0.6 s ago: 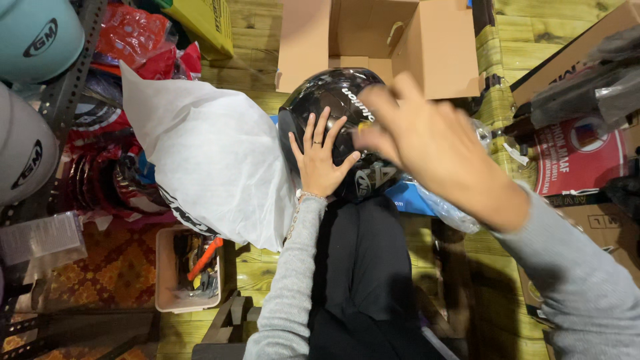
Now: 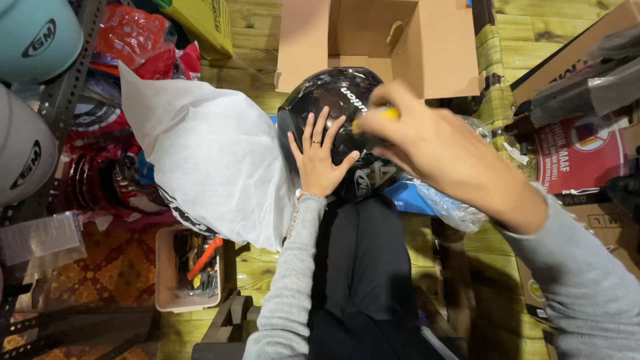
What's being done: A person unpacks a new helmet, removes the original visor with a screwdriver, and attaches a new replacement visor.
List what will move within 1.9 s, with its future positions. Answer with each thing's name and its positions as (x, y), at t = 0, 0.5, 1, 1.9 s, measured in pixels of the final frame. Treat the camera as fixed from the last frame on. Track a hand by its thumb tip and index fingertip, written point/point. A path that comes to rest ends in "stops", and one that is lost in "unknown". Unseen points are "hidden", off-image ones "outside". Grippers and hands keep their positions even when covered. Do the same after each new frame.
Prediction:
yellow-handled screwdriver: (379, 118) (371, 108) (374, 109) (369, 118)
right hand: (372, 147)/(375, 121) (361, 137)/(372, 118) (360, 111)/(402, 103) (373, 138)/(378, 107)

